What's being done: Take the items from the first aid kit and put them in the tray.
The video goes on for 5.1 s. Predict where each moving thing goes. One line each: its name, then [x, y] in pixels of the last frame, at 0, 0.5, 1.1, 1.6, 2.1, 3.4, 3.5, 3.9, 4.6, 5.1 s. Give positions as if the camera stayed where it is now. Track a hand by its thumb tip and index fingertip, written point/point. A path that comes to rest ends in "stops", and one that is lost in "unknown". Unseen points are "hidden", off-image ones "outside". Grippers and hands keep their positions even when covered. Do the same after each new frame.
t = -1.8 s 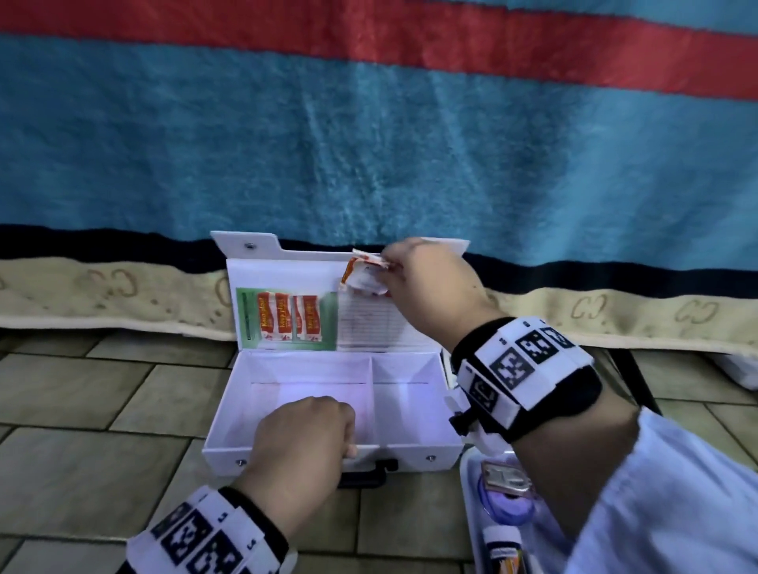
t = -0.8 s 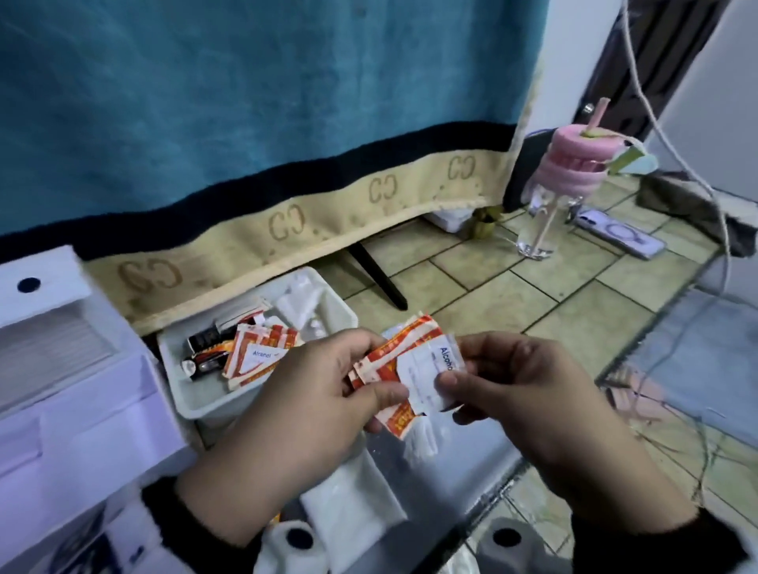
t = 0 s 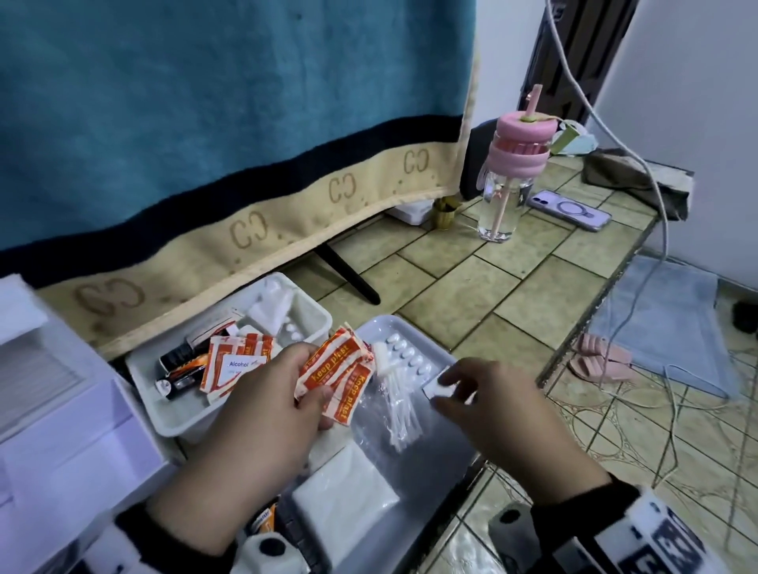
bunch of orange plasters: [338, 370] [335, 369] [352, 362] [364, 375] [375, 387] [415, 449] stops
left hand: [336, 375]/[343, 371] [335, 376]/[345, 365] [356, 382]/[363, 385] [356, 383]/[370, 386] [359, 391]/[371, 405] [338, 417]/[326, 426] [299, 425]/[286, 439] outside outside outside
right hand: [429, 396]/[435, 374] [384, 411]/[373, 391] [417, 383]/[415, 395] [437, 411]/[449, 417] [416, 398]/[413, 416] [431, 415]/[449, 386] [414, 399]/[434, 370] outside outside outside

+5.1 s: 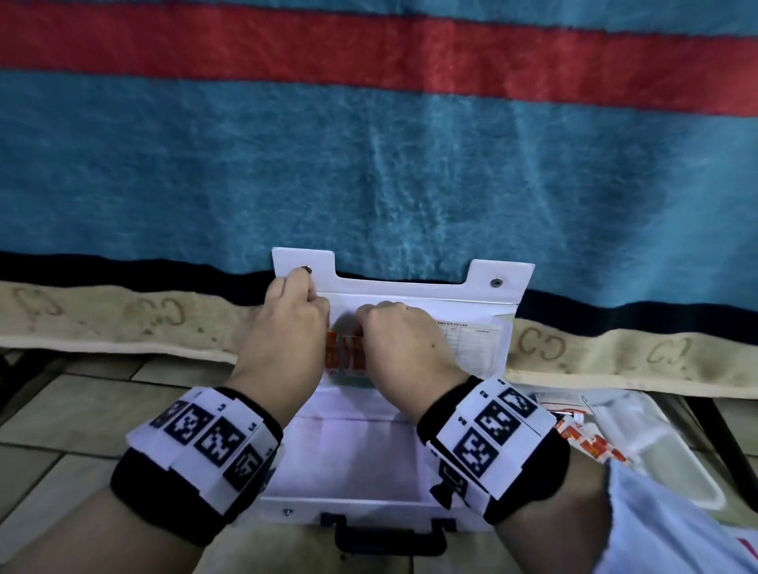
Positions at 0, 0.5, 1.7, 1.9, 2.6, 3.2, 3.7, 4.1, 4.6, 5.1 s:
orange plaster strip: [355, 353] [407, 287] outside outside hidden hidden hidden hidden hidden hidden
orange plaster strip: [333, 350] [338, 304] outside outside outside outside hidden hidden hidden hidden
green first aid guide booklet: [346, 369] [346, 369] [346, 369] [346, 369] [346, 369] [346, 369] [346, 369] [346, 369] [346, 369] [362, 358]
white lined card: [462, 349] [462, 349] [462, 349] [462, 349] [462, 349] [462, 349] [462, 349] [462, 349] [426, 355] [423, 360]
left hand: [315, 321]/[318, 325] [308, 290]/[325, 293] outside outside outside outside [462, 453]/[440, 429] [346, 350]/[345, 294] [347, 316]/[346, 307] [347, 338]/[350, 332]
right hand: [367, 330]/[339, 320] [410, 274]/[414, 283] outside outside outside outside [498, 461]/[486, 427] [472, 324]/[452, 274] [437, 320]/[435, 305] [449, 334]/[442, 319]

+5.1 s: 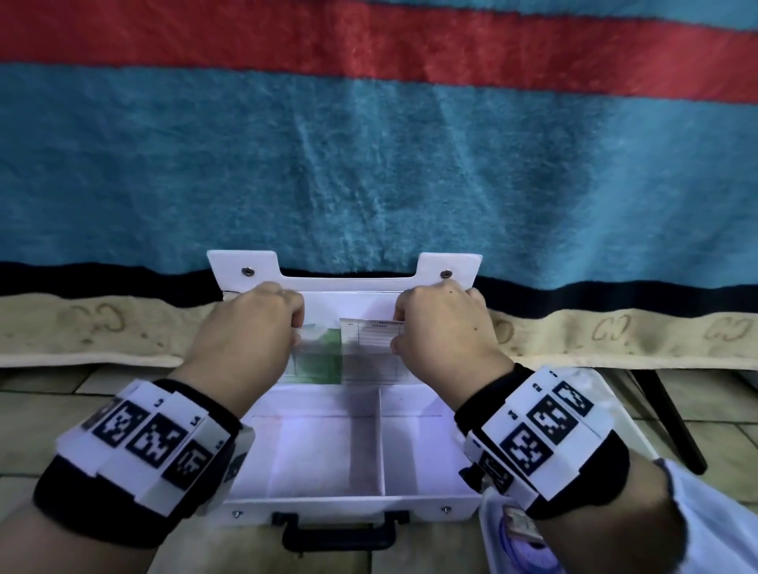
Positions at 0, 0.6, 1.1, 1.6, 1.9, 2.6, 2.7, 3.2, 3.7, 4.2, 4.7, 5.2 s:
green first aid guide booklet: [307, 354] [307, 356] [308, 357] [314, 321] [353, 264] [648, 454] [677, 447] [692, 497] [683, 507] [679, 516] [679, 528] [678, 530]
white lined card: [379, 352] [379, 356] [378, 356] [393, 302] [458, 255] outside outside outside outside [727, 540] outside [756, 526]
left hand: [297, 334]/[298, 328] [284, 352]/[290, 351] [292, 341]/[298, 334] [272, 307]/[280, 315] [314, 258]/[310, 264] [679, 439]/[585, 378] outside/[590, 374] [740, 512]/[650, 445] [737, 520]/[667, 460] [756, 531]/[665, 461] [753, 545]/[682, 477] outside/[693, 487]
right hand: [398, 324]/[392, 309] [413, 324]/[392, 326] [413, 324]/[393, 326] [434, 282]/[417, 279] [504, 256]/[496, 259] outside outside outside outside outside outside outside

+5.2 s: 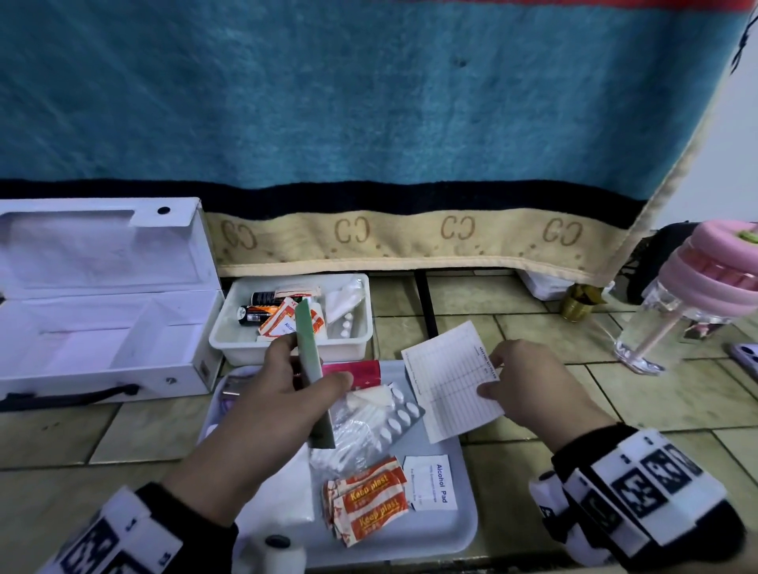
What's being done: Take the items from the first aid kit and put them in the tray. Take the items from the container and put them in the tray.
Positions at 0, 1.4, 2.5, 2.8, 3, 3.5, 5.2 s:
green first aid guide booklet: [313, 367] [390, 364] [401, 406] stops
white lined card: [452, 381] [449, 417] hidden hidden hidden hidden hidden
clear packet of white gauze: [343, 299] [343, 299] [343, 299] [328, 298] [338, 303] [262, 361] [277, 485]
black and orange tube with white cap: [259, 314] [259, 314] [259, 314] [259, 314] [259, 314] [259, 314] [239, 316]
left hand: [343, 368]/[323, 333] [378, 346]/[391, 330] [198, 345]/[193, 362] [217, 349]/[170, 385] [216, 350]/[173, 382] [217, 349]/[173, 382] [212, 350]/[183, 382]
right hand: [479, 388]/[492, 368] [413, 369]/[417, 383] [343, 334]/[341, 324] [331, 278]/[321, 279] [347, 304]/[341, 293] [268, 369]/[286, 366] [245, 317]/[257, 321]

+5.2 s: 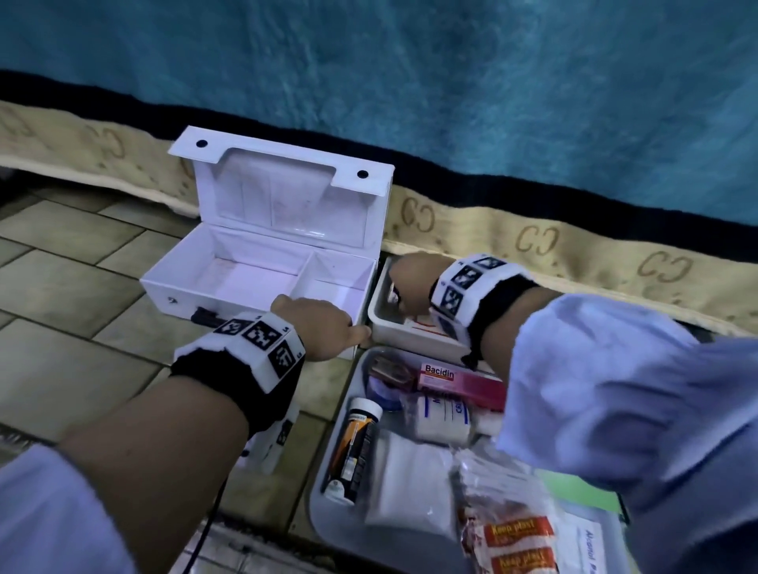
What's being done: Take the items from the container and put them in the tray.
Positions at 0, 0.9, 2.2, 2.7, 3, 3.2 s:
black and orange tube with white cap: [397, 296] [570, 420] stops
black and orange tube with white cap: [427, 286] [427, 286] [462, 254] [638, 373] [580, 418] [579, 418]
right hand: [396, 298]/[406, 305] [552, 365]/[581, 365] [454, 256]/[487, 258] [626, 371]/[654, 372] [567, 432]/[581, 421] [568, 418]/[570, 423]

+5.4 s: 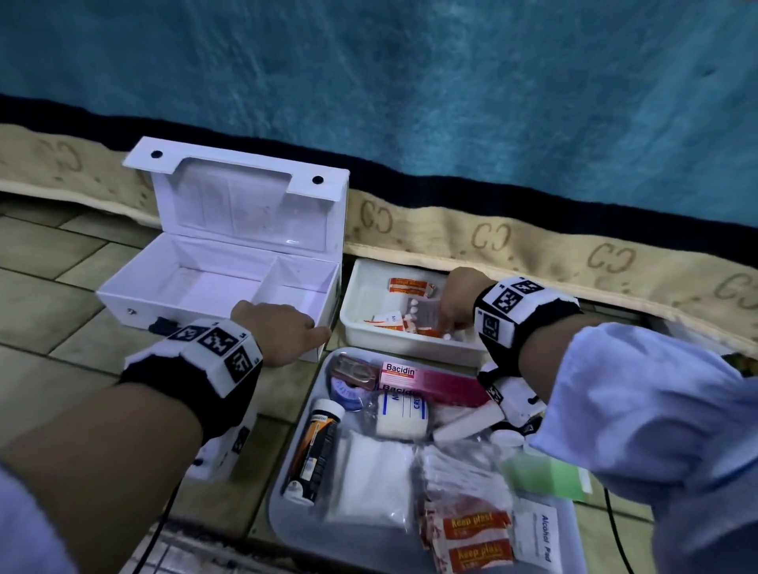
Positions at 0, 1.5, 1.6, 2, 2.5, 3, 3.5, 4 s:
blister pack of white pills: [426, 315] [569, 418] [568, 422] [566, 448] stops
orange plaster strip: hidden [453, 329] [453, 329] [453, 329] [453, 329] [466, 355] [488, 398] [533, 549]
right hand: [437, 328]/[444, 317] [575, 427]/[578, 413] [577, 444]/[580, 430] [563, 442]/[586, 440] [455, 300]/[447, 299] [442, 318]/[440, 311] [483, 403]/[488, 395] outside

